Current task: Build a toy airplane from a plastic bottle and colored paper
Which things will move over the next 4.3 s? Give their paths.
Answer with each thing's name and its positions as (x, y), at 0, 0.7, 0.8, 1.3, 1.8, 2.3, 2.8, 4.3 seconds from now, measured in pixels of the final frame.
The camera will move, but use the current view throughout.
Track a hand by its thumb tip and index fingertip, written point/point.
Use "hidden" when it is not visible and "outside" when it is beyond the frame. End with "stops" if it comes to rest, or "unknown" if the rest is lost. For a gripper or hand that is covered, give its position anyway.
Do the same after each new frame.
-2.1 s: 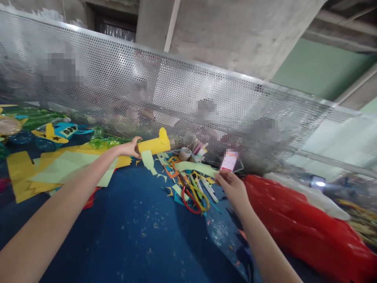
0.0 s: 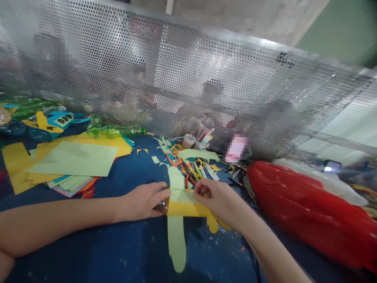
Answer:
yellow paper-covered bottle airplane: (185, 205) (181, 183) (177, 175) (178, 177) (180, 182) (180, 191) (184, 195) (184, 193)
small light green paper piece: (183, 196) (202, 188) (205, 209) (194, 211) stops
dark blue hot glue gun: (268, 244) (268, 244) (268, 244) (260, 225) (269, 208) (221, 203) (206, 215) (204, 215)
left hand: (162, 213)/(170, 195) (164, 197)/(164, 172) (164, 191)/(160, 167) (165, 193)/(162, 165) (163, 195)/(166, 170) (165, 205)/(169, 175) (166, 211)/(171, 182) (165, 207)/(172, 182)
right hand: (196, 193)/(197, 196) (214, 187)/(214, 189) (212, 198)/(212, 200) (250, 218)/(268, 242) (258, 211)/(259, 209) (209, 212)/(204, 208) (204, 230)/(200, 229) (198, 226)/(193, 222)

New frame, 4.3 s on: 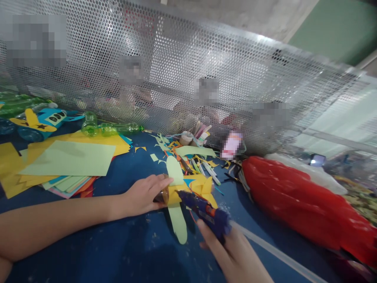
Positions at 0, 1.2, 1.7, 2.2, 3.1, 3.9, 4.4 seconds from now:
yellow paper-covered bottle airplane: (184, 190) (183, 190) (184, 188) (179, 178) (182, 183) (183, 192) (183, 194)
small light green paper piece: (197, 208) (197, 208) (197, 208) (197, 208) (220, 197) (183, 186) (182, 187)
dark blue hot glue gun: (207, 211) (211, 214) (265, 205) (262, 211) (255, 223) hidden hidden
left hand: (165, 204)/(172, 180) (166, 205)/(172, 179) (168, 203)/(170, 175) (168, 195)/(163, 164) (168, 203)/(167, 168) (168, 208)/(173, 180) (167, 207)/(173, 186)
right hand: (200, 221)/(194, 218) (206, 224)/(200, 219) (258, 203)/(238, 210) unknown

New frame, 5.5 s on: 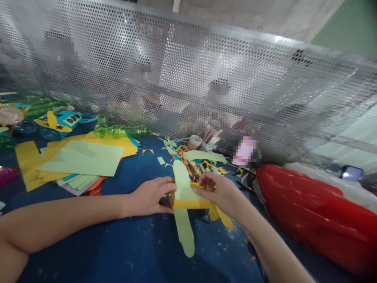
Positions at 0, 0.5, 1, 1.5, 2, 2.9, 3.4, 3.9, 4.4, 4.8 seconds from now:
yellow paper-covered bottle airplane: (191, 200) (190, 201) (190, 202) (190, 200) (189, 202) (186, 200) (184, 196) (184, 196) (187, 196) (190, 196)
small light green paper piece: (189, 193) (187, 194) (187, 194) (188, 193) (185, 195) (182, 193) (180, 188) (181, 188) (183, 189) (188, 189)
left hand: (173, 214)/(175, 190) (173, 214)/(178, 188) (173, 213)/(177, 189) (174, 214)/(178, 188) (174, 216)/(179, 189) (175, 217)/(179, 188) (173, 194)/(177, 185) stops
right hand: (194, 187)/(199, 187) (193, 193)/(186, 192) (193, 191)/(186, 192) (198, 193)/(193, 189) (192, 193)/(189, 195) (186, 190)/(182, 195) (184, 186)/(178, 189) (183, 186)/(181, 189) (188, 187)/(182, 188) (193, 187)/(190, 187)

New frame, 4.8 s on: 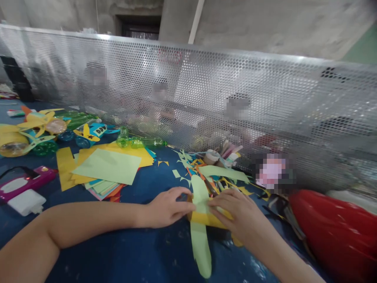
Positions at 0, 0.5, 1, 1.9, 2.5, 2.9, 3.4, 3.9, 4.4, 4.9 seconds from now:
yellow paper-covered bottle airplane: (209, 215) (209, 215) (209, 215) (210, 217) (210, 216) (209, 215) (210, 215) (210, 215) (211, 215) (198, 181)
left hand: (187, 211)/(194, 209) (187, 209)/(191, 208) (188, 209)/(195, 201) (187, 210)/(199, 204) (186, 210)/(195, 206) (183, 209)/(195, 211) (186, 208)/(194, 205) (187, 209)/(194, 200) (188, 215)/(193, 201) (181, 186)/(176, 172)
right hand: (211, 206)/(207, 205) (219, 209)/(217, 206) (211, 209)/(205, 205) (211, 207)/(209, 209) (219, 210)/(213, 205) (223, 209)/(218, 206) (222, 214)/(216, 206) (214, 208)/(208, 205) (223, 198)/(221, 193) (247, 182)/(241, 183)

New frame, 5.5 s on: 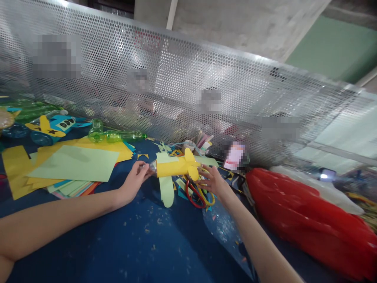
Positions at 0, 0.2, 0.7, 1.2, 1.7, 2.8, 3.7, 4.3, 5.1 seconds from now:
yellow paper-covered bottle airplane: (174, 167) (164, 152) (155, 153) (160, 156) (164, 157) (161, 156) stops
large light green paper sheet: (78, 164) (78, 164) (78, 164) (78, 164) (78, 164) (82, 164) (154, 210) (164, 201) (164, 200)
left hand: (148, 163)/(148, 166) (144, 161)/(142, 167) (153, 166)/(147, 170) (158, 174)/(154, 173) (156, 175)/(157, 167) (108, 152)/(114, 149) (180, 193)/(185, 189) (139, 207)/(138, 203) (137, 201)/(134, 198)
right hand: (212, 165)/(198, 163) (213, 164)/(200, 161) (181, 188)/(180, 195) (170, 199)/(169, 205) (168, 200)/(168, 204) (168, 201)/(167, 204) (173, 241)/(168, 225) (182, 211)/(186, 217) (179, 208)/(188, 213)

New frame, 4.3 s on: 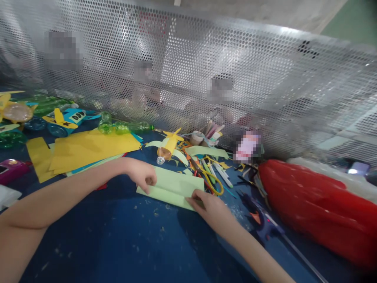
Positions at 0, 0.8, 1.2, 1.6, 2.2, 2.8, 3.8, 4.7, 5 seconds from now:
left hand: (149, 193)/(147, 190) (146, 188)/(143, 185) (146, 188)/(148, 181) (180, 238)/(184, 204) (181, 243)/(183, 205) (182, 244)/(183, 205) (162, 196)/(160, 196) (152, 192)/(152, 188) (151, 192)/(151, 188)
right hand: (190, 199)/(193, 205) (187, 196)/(196, 201) (188, 196)/(196, 202) (188, 196)/(196, 202) (188, 197)/(196, 203) (195, 199)/(194, 197) (197, 202)/(203, 212) (198, 208)/(201, 211) (198, 208)/(201, 212)

